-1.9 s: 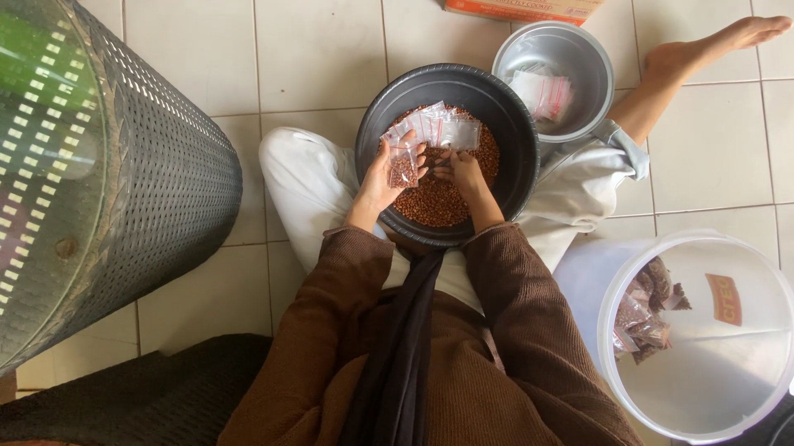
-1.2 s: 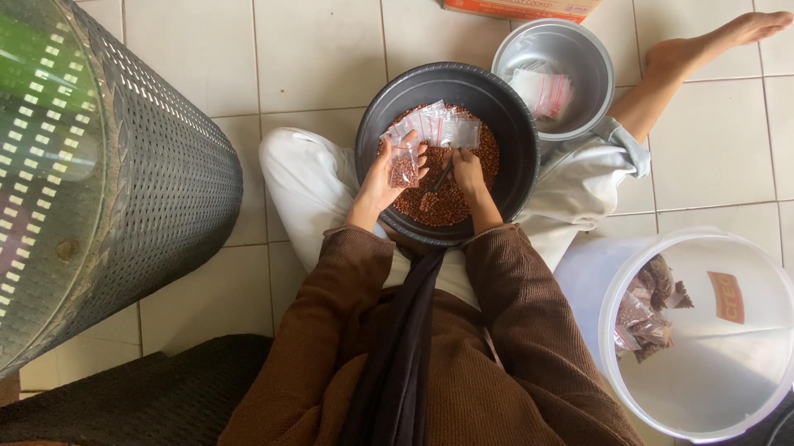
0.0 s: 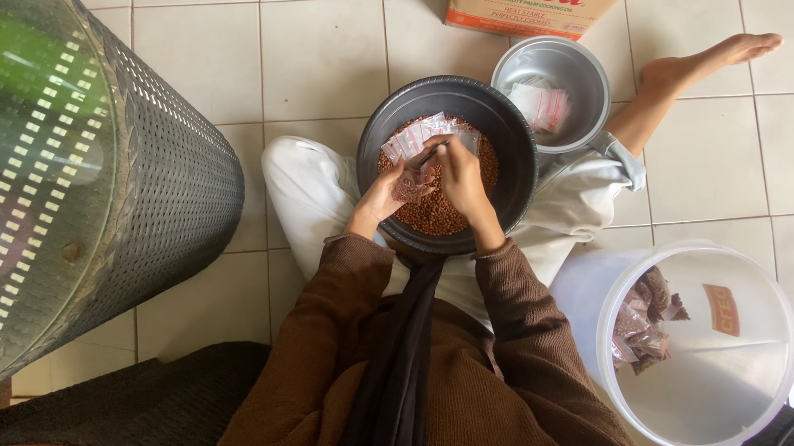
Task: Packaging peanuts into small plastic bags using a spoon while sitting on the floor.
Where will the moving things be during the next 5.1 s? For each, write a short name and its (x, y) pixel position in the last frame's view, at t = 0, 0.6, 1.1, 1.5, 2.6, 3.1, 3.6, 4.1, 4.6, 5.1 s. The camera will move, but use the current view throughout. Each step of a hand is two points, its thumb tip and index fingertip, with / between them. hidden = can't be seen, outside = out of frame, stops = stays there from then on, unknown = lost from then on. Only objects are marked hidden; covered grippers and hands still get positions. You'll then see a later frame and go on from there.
black plastic spoon: (429, 150) (456, 151) (435, 160) (418, 186) (440, 183) (470, 152) (429, 156) (461, 134) (441, 153) (422, 189)
small clear zip bag of peanuts: (416, 181) (396, 170) (395, 165) (395, 166) (398, 168) (405, 178) (414, 187) (409, 182) (398, 168) (398, 171)
left hand: (399, 160)/(425, 163) (376, 144)/(405, 134) (369, 143)/(398, 131) (371, 143)/(398, 132) (376, 146)/(404, 136) (390, 153)/(421, 148) (403, 165)/(429, 165) (398, 158)/(427, 153) (378, 143)/(405, 134) (378, 145)/(406, 137)
right hand: (440, 146)/(424, 145) (499, 142)/(483, 142) (465, 150)/(454, 154) (440, 158)/(431, 165) (463, 149)/(449, 163) (516, 130)/(498, 134) (443, 136)/(432, 140) (518, 130)/(498, 126) (475, 145)/(464, 147) (441, 162)/(433, 167)

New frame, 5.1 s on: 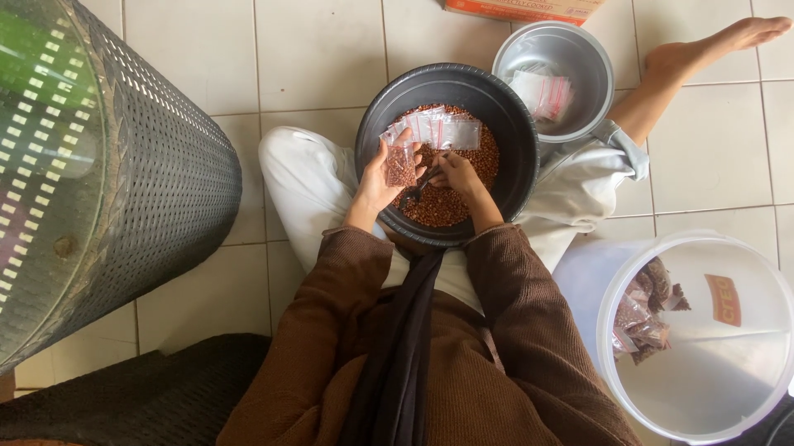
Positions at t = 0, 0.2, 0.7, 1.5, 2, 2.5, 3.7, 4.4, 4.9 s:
black plastic spoon: (423, 182) (431, 182) (463, 162) (429, 143) (446, 148) (431, 163) (476, 145) (424, 155) (455, 154)
small clear zip bag of peanuts: (399, 164) (400, 163) (402, 166) (410, 174) (393, 164) (391, 163) (412, 173) (415, 175) (400, 164)
left hand: (379, 137)/(407, 129) (380, 138)/(407, 128) (384, 143)/(414, 136) (394, 149)/(424, 149) (372, 139)/(401, 127) (370, 140)/(399, 128) (404, 149)/(428, 145) (402, 157)/(426, 151) (385, 147)/(410, 132)
right hand: (442, 155)/(434, 160) (445, 154)/(438, 163) (498, 139)/(482, 138) (458, 132)/(440, 128) (485, 143)/(475, 143) (447, 150)/(437, 157) (520, 126)/(503, 126) (439, 147)/(427, 141) (479, 153)/(464, 150)

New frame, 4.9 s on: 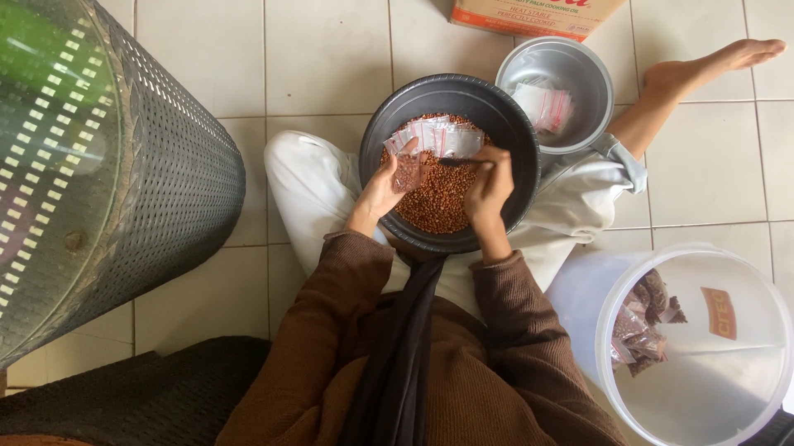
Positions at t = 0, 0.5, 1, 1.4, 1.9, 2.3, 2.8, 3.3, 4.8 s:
black plastic spoon: (463, 161) hidden hidden hidden hidden hidden (433, 199) stops
small clear zip bag of peanuts: (406, 171) (422, 178) (436, 173) (437, 172) (437, 177) stops
left hand: (392, 154)/(416, 139) (422, 170)/(439, 158) (439, 182)/(434, 166) (438, 180)/(436, 172) (432, 173)/(436, 170) (437, 178)/(438, 171) (436, 179)/(434, 171) (433, 175)/(431, 170) (426, 170)/(426, 169)
right hand: (487, 161)/(472, 158) (419, 201)/(434, 176) (429, 190)/(444, 175) (448, 174)/(452, 167) (430, 181)/(438, 172) (437, 178)/(444, 173) (439, 177)/(439, 172) (441, 176)/(440, 176) (446, 172)/(446, 171)

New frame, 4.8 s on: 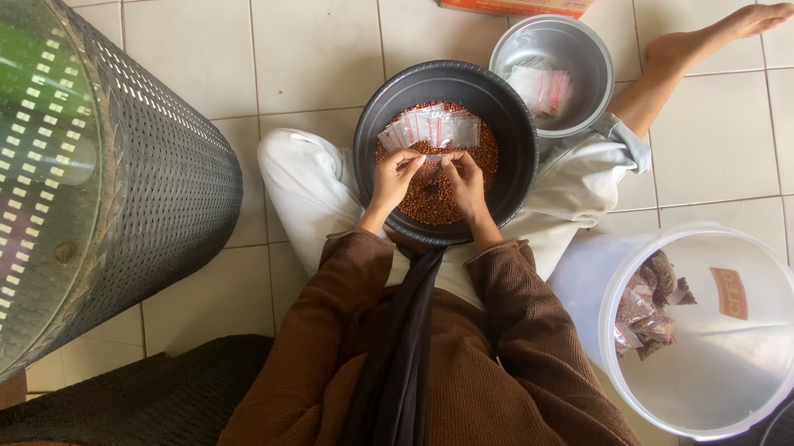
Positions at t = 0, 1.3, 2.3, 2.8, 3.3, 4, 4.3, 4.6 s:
small clear zip bag of peanuts: (431, 167) (428, 171) (427, 170) (468, 170) (565, 199) (678, 275) stops
left hand: (421, 159)/(422, 158) (426, 162)/(425, 145) (441, 184)/(434, 153) (475, 184)/(470, 145) (551, 195)/(550, 152) (550, 194)/(549, 150) (447, 140)/(439, 114) (419, 130)/(413, 122)
right hand: (442, 160)/(442, 159) (430, 168)/(435, 165) (436, 165)/(443, 165) (498, 165)/(502, 166) (605, 198)/(607, 195) (579, 161)/(591, 144) (467, 119)/(466, 114) (451, 125)/(450, 112)

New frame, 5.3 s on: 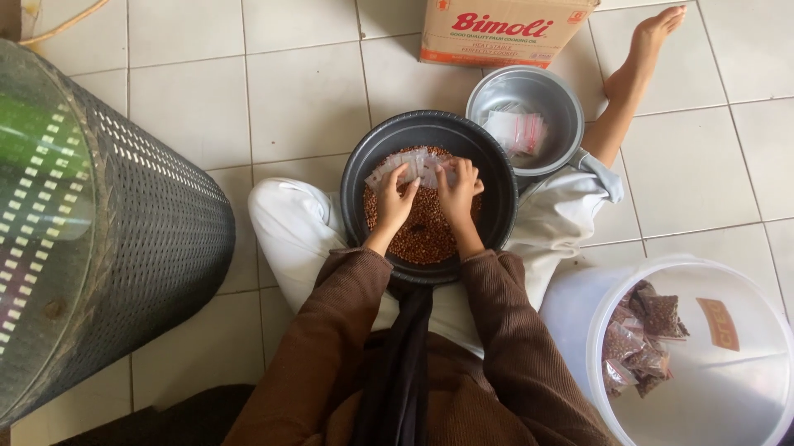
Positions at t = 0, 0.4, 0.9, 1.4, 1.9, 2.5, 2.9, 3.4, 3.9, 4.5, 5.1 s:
black plastic spoon: (419, 229) (419, 229) (419, 229) (419, 229) (419, 229) (419, 229) (419, 229) (419, 229) (419, 229) (442, 206) (459, 190)
small clear zip bag with red stripe: (426, 172) (427, 200) (416, 212) (417, 208) (410, 218) (421, 212) (420, 213) (428, 182) (423, 187) (395, 188) (387, 190)
left hand: (417, 179)/(407, 165) (420, 189)/(421, 187) (420, 185)/(427, 184) (418, 185)/(421, 186) (419, 186)/(421, 192) (423, 184)/(431, 184) (433, 187)/(438, 178) (441, 200)/(442, 160) (438, 199)/(433, 178) (411, 186)/(402, 165) (369, 174)/(387, 161)
right hand: (434, 165)/(443, 166) (436, 187)/(436, 192) (425, 193)/(421, 202) (430, 190)/(428, 193) (415, 202)/(417, 200) (428, 193)/(429, 194) (436, 192)/(435, 196) (435, 192)/(441, 174) (434, 193)/(432, 176) (417, 218)/(416, 216) (481, 184)/(482, 188)

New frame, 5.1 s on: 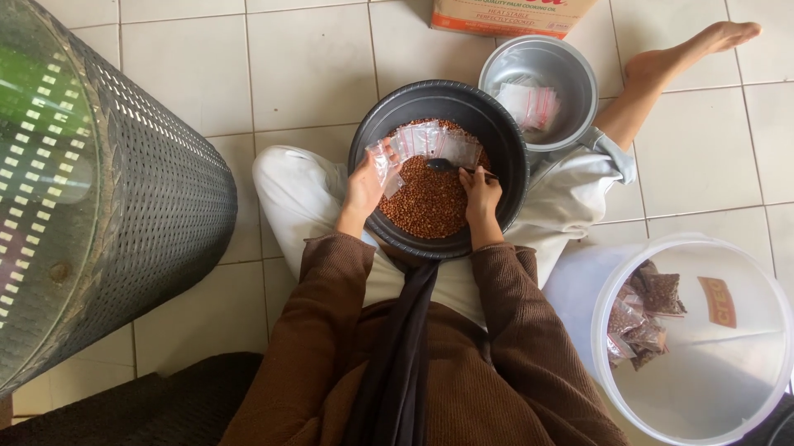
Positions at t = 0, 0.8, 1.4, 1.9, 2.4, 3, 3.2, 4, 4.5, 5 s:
black plastic spoon: (459, 168) (431, 186) (449, 173) (436, 146) (416, 159) (457, 153) (447, 159) (436, 187) (454, 168) (440, 145)
small clear zip bag with red stripe: (386, 167) (390, 170) (393, 167) (400, 187) (403, 183) (393, 170) (390, 166) (391, 166) (394, 168) (402, 181)
left hand: (367, 150)/(387, 138) (402, 158)/(400, 142) (388, 153)/(405, 147) (398, 162)/(420, 166) (389, 159)/(416, 170) (385, 152)/(406, 142) (378, 151)/(392, 137) (377, 148)/(396, 141) (378, 149)/(400, 146) (394, 157)/(417, 161)
right hand: (481, 165)/(482, 169) (443, 173)/(442, 176) (470, 158)/(464, 159) (452, 120)/(449, 124) (413, 159)/(416, 154) (475, 149)/(477, 155) (465, 154)/(467, 160) (438, 173)/(449, 177) (475, 157)/(472, 163) (467, 138)/(462, 143)

